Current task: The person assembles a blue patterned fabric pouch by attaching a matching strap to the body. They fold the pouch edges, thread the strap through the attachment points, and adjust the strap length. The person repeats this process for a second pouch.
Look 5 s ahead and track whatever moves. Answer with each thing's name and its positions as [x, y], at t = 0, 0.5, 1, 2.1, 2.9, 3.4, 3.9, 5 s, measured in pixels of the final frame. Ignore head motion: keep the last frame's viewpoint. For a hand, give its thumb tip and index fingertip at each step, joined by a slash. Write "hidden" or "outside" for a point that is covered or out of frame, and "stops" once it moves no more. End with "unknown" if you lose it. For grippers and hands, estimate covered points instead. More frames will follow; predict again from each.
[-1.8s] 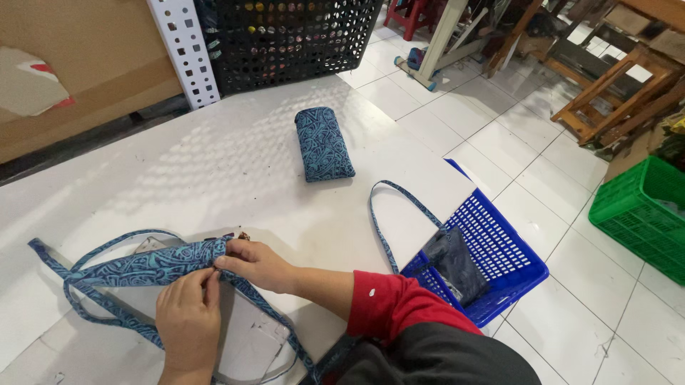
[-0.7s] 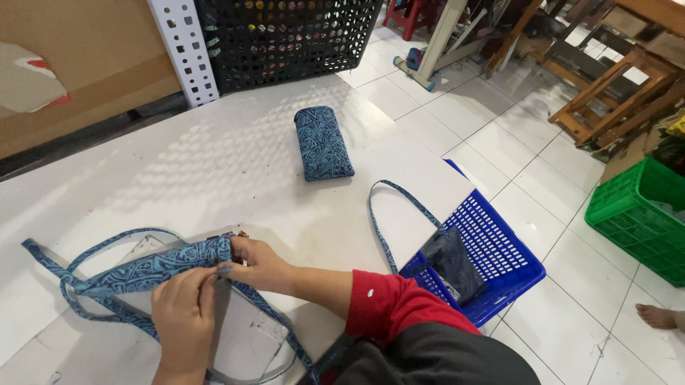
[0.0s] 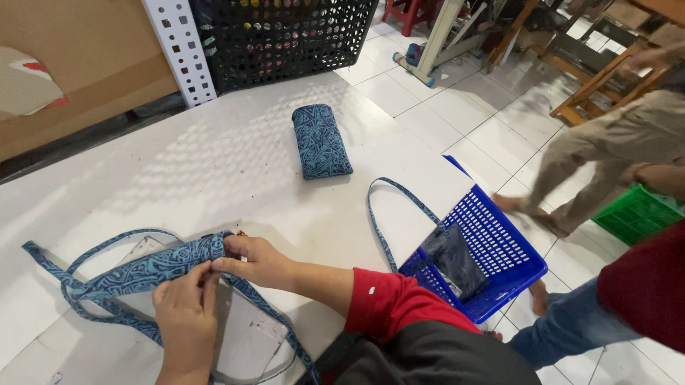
blue patterned pouch with black label: [156, 268] [155, 269] [155, 281] [157, 291] hidden hidden [180, 244] [148, 287]
long blue patterned strap: [255, 296] [262, 303] [260, 302] [265, 306] hidden hidden [278, 298] [255, 315]
right hand: [219, 266]/[220, 265] [222, 282]/[220, 268] [223, 269]/[220, 266] [227, 270]/[225, 266] unknown

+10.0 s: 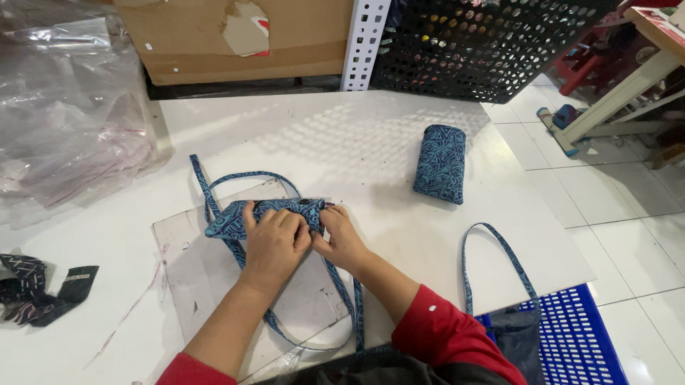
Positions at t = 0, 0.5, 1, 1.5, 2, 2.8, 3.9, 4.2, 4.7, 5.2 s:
blue patterned pouch with black label: [268, 213] [269, 211] [268, 221] [273, 208] [272, 205] [275, 202] [277, 202] [280, 204] [296, 171] [298, 181]
long blue patterned strap: [338, 282] [334, 277] [327, 280] [323, 283] [334, 286] [334, 284] [326, 284] stops
left hand: [307, 226]/[300, 229] [308, 230]/[307, 223] [308, 233]/[306, 227] [307, 229]/[305, 224] [303, 230]/[298, 231] [306, 231]/[309, 219] [308, 223]/[302, 214] [306, 232]/[310, 211] [316, 233]/[312, 229] [316, 231]/[300, 210]
right hand: [315, 233]/[322, 231] [319, 227]/[310, 219] [323, 229]/[319, 227] [319, 231]/[323, 225] [313, 238]/[320, 231] [313, 236]/[320, 227] [326, 227]/[323, 216] [339, 209]/[326, 209] [339, 212]/[334, 205] [323, 232]/[310, 220]

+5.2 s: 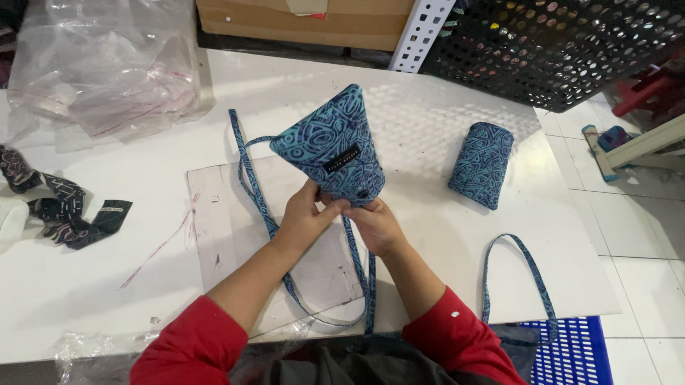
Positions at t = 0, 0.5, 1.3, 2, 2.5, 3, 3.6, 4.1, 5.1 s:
blue patterned pouch with black label: [337, 150] [395, 146] [468, 144] [447, 158] [434, 157] [428, 154] [425, 153] [434, 150] [438, 156]
long blue patterned strap: [356, 260] [356, 258] [355, 252] [361, 252] [361, 252] [361, 252] [361, 252] [361, 252] [400, 245]
left hand: [347, 204]/[334, 179] [346, 201]/[346, 196] [348, 212]/[357, 213] [357, 241]/[363, 227] [371, 201]/[374, 196] [286, 195]/[285, 188] [153, 347]/[149, 336] [313, 258]/[317, 245] [371, 257]/[374, 251]
right hand: [351, 206]/[341, 191] [405, 173]/[385, 166] [466, 165]/[443, 150] [444, 164]/[420, 155] [424, 160]/[403, 158] [418, 154]/[395, 153] [427, 152]/[406, 144] [432, 150]/[411, 139] [428, 161]/[408, 163]

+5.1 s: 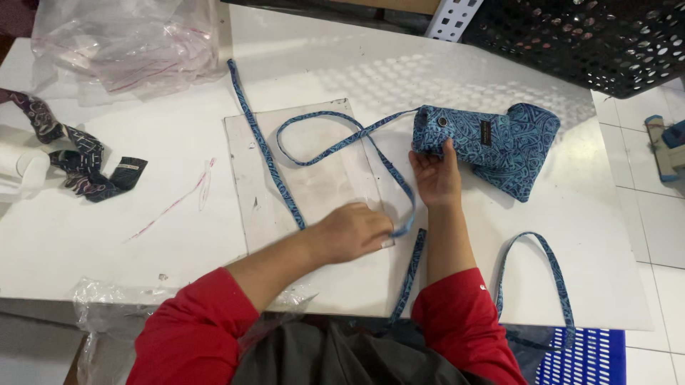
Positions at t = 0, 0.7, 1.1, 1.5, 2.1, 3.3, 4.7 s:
blue patterned pouch with black label: [462, 136] [434, 133] stops
long blue patterned strap: [407, 225] [425, 250] [395, 199] [429, 211] [404, 231] [403, 215] [311, 116]
left hand: [378, 235]/[382, 230] [386, 262]/[400, 257] [351, 175]/[353, 157] [313, 160]/[316, 142] [337, 176]/[340, 162] [326, 163]/[326, 161] [193, 96]/[199, 97]
right hand: [451, 140]/[430, 141] [378, 180]/[374, 162] [439, 211]/[420, 233] [550, 247]/[514, 262] [434, 177]/[434, 177] [345, 187]/[348, 175] [454, 154]/[455, 145]

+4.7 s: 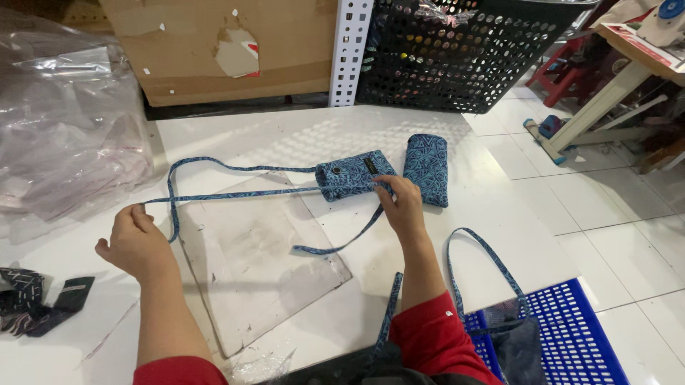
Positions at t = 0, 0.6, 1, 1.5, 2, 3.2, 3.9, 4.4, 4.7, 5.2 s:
long blue patterned strap: [246, 194] [310, 223] [272, 198] [284, 220] [305, 221] [264, 252] [253, 253] [276, 261] [284, 293] [337, 282]
left hand: [138, 209]/[144, 208] [293, 231]/[300, 219] [205, 212]/[214, 209] [267, 227]/[264, 202] [307, 238]/[309, 229] [310, 234]/[310, 231] [297, 225]/[293, 223] [350, 286]/[348, 278] [296, 232]/[299, 221] [256, 232]/[272, 215]
right hand: [378, 189]/[377, 181] [337, 232]/[327, 221] [357, 214]/[349, 212] [345, 229]/[347, 246] [334, 238]/[327, 223] [323, 238]/[322, 234] [324, 239]/[325, 235] [318, 267]/[310, 265] [322, 286]/[318, 291] [614, 233]/[609, 240]

